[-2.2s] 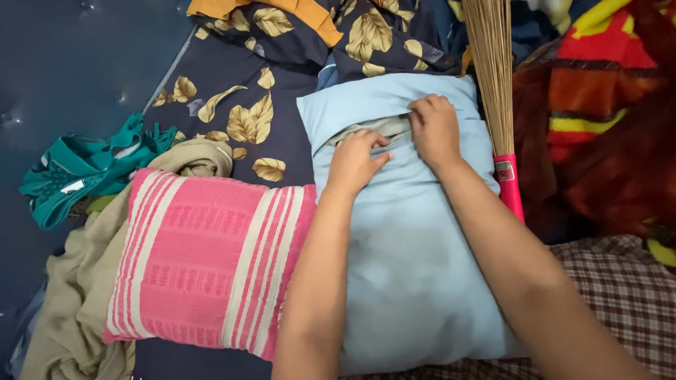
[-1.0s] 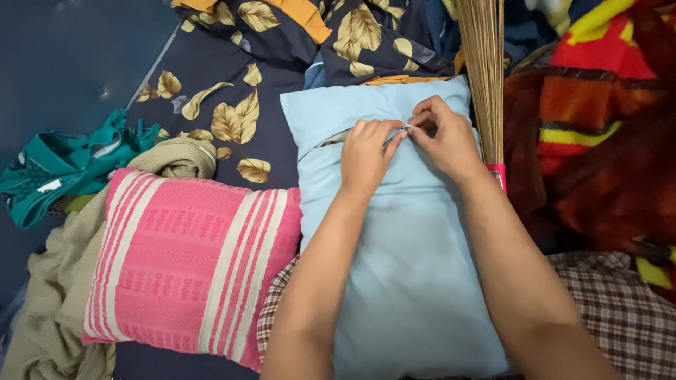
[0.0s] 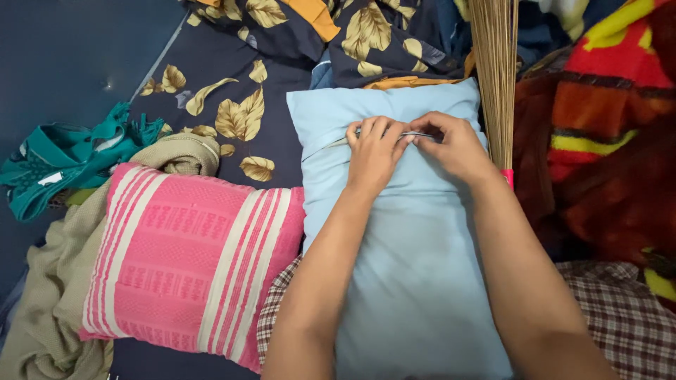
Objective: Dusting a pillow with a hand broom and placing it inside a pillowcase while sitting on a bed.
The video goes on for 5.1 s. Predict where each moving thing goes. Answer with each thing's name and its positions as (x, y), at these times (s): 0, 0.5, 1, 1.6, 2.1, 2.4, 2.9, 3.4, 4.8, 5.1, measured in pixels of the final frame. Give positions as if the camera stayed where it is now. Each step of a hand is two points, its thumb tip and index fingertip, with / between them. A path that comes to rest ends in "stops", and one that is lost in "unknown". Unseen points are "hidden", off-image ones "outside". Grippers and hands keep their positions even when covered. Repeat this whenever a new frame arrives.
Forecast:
light blue pillow: (407, 230) (409, 231) (406, 231) (407, 231) (406, 230) (408, 229) (405, 234) (373, 245) (395, 263) (393, 254)
straw hand broom with pink handle: (497, 99) (497, 99) (497, 99) (497, 99) (497, 99) (497, 99) (497, 99) (497, 99) (470, 85) (494, 76)
left hand: (411, 139)/(405, 129) (410, 139)/(403, 134) (406, 139)/(400, 131) (404, 139)/(400, 133) (405, 137)/(400, 126) (411, 138)/(403, 129) (402, 144)/(399, 129) (310, 151)/(307, 141) (348, 194)/(312, 161) (351, 198)/(319, 170)
right hand: (415, 140)/(413, 128) (412, 140)/(413, 132) (411, 135)/(414, 130) (409, 138)/(411, 132) (414, 127)/(412, 127) (415, 126)/(413, 126) (414, 128)/(414, 127) (377, 143)/(377, 139) (467, 175)/(488, 152) (488, 171)/(517, 110)

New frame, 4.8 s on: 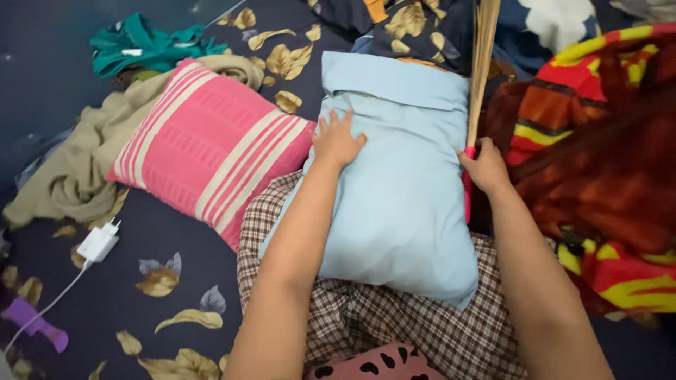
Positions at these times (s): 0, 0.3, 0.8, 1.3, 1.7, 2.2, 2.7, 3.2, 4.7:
straw hand broom with pink handle: (477, 90) (494, 74) (366, 115) (504, 83) (460, 102) (374, 126) (491, 91) (402, 107) (409, 93)
left hand: (366, 133)/(346, 102) (366, 141)/(347, 115) (347, 96)/(317, 74) (375, 140)/(370, 126) (361, 111)/(352, 102) (362, 102)/(347, 78) (381, 144)/(366, 121) (376, 113)/(351, 88) (354, 124)/(341, 112)
right hand: (458, 153)/(479, 141) (474, 136)/(504, 94) (397, 191)/(402, 156) (470, 132)/(513, 91) (450, 165)/(468, 135) (408, 199)/(403, 157) (466, 157)/(495, 118) (433, 191)/(437, 156) (427, 170)/(437, 130)

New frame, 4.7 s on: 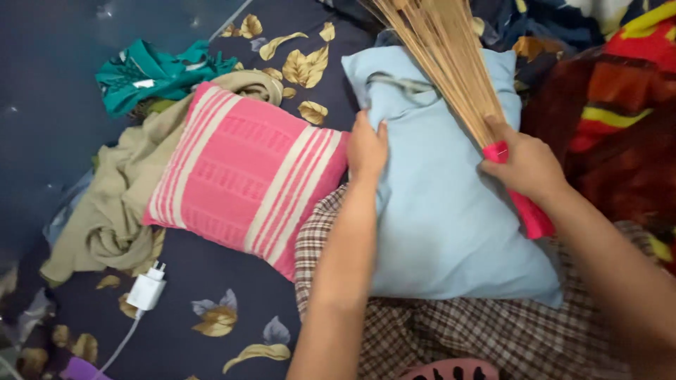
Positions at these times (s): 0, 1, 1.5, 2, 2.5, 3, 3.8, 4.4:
light blue pillow: (444, 182) (461, 175) (467, 178) (445, 174) (435, 175) (439, 172) (523, 143) (594, 146)
straw hand broom with pink handle: (459, 84) (541, 88) (554, 94) (492, 77) (399, 110) (573, 57) (578, 13) (578, 13)
left hand: (384, 122)/(367, 109) (446, 130)/(435, 122) (440, 118)/(436, 106) (412, 134)/(395, 99) (403, 138)/(391, 106) (517, 264)/(511, 206) (515, 57)/(526, 58) outside
right hand: (480, 168)/(487, 120) (534, 169)/(565, 125) (545, 189)/(577, 142) (492, 163)/(514, 121) (459, 205)/(462, 158) (557, 120)/(589, 87) (568, 103)/(529, 99) (538, 143)/(523, 140)

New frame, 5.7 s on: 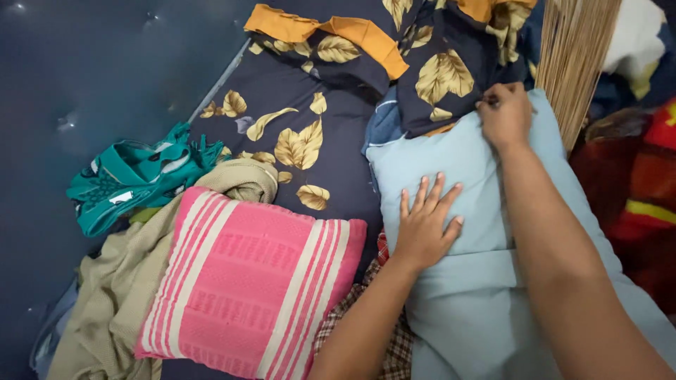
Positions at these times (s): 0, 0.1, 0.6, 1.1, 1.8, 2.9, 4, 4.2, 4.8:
light blue pillow: (496, 243) (501, 250) (506, 297) (522, 379) outside outside outside outside outside
navy leaf-print pillowcase with orange trim: (459, 69) (465, 66) (560, 123) (510, 207) (578, 300) outside hidden outside outside
left hand: (459, 220)/(458, 185) (463, 224)/(461, 188) (495, 299)/(486, 240) (460, 322)/(475, 294) (409, 237)/(391, 227) outside outside outside outside
right hand: (479, 108)/(487, 97) (489, 106)/(499, 98) (668, 95)/(674, 86) (540, 223)/(540, 204) (600, 310)/(619, 308) outside outside outside outside

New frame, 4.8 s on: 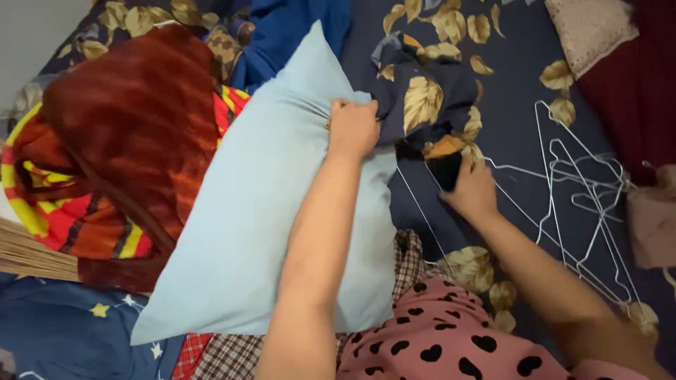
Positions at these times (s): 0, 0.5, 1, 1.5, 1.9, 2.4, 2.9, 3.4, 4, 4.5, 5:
light blue pillow: (280, 206) (270, 220) (286, 263) outside outside outside stops
navy leaf-print pillowcase with orange trim: (423, 97) (402, 105) (284, 129) outside outside outside outside outside outside outside outside
black smartphone: (448, 172) (444, 181) (441, 194) (441, 194) hidden hidden hidden hidden hidden hidden hidden
left hand: (374, 122)/(372, 114) (344, 120)/(340, 115) (197, 180)/(186, 180) outside outside outside outside outside outside outside outside
right hand: (441, 198)/(468, 151) (404, 176)/(432, 138) (306, 164)/(328, 139) (105, 227)/(96, 208) outside outside outside (160, 375)/(142, 365) outside outside (130, 379)/(145, 359)

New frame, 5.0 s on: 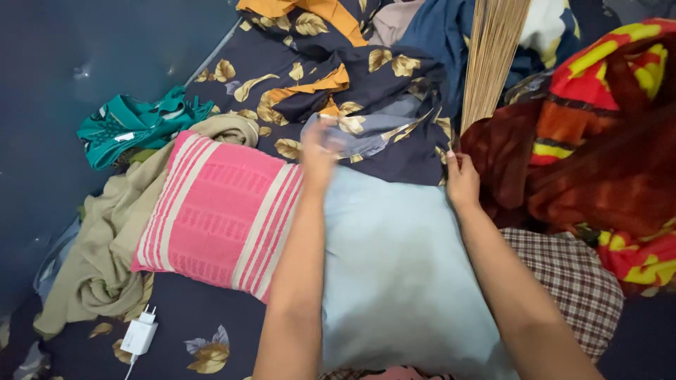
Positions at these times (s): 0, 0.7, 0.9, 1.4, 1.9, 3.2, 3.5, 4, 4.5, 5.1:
light blue pillow: (399, 259) (399, 259) (399, 259) (399, 217) (421, 254) (413, 212) (413, 201) (430, 242) outside (422, 303)
navy leaf-print pillowcase with orange trim: (375, 111) (369, 3) (373, 70) (376, 75) (376, 75) (344, 88) (347, 86) (351, 89) (414, 110) (378, 119)
left hand: (339, 149)/(330, 121) (258, 20)/(240, 7) (324, 112)/(305, 101) (360, 150)/(357, 138) (347, 137)/(339, 142) (411, 128)/(407, 127) (391, 124)/(377, 127) (412, 127)/(403, 136) (529, 154)/(499, 157) (432, 169)/(429, 151)
right hand: (449, 152)/(455, 155) (491, 25)/(490, 3) (460, 88)/(453, 82) (428, 141)/(446, 137) (457, 160)/(479, 156) (426, 163)/(443, 155) (431, 151)/(449, 141) (429, 163)/(450, 153) (430, 196)/(451, 169) (444, 177)/(457, 162)

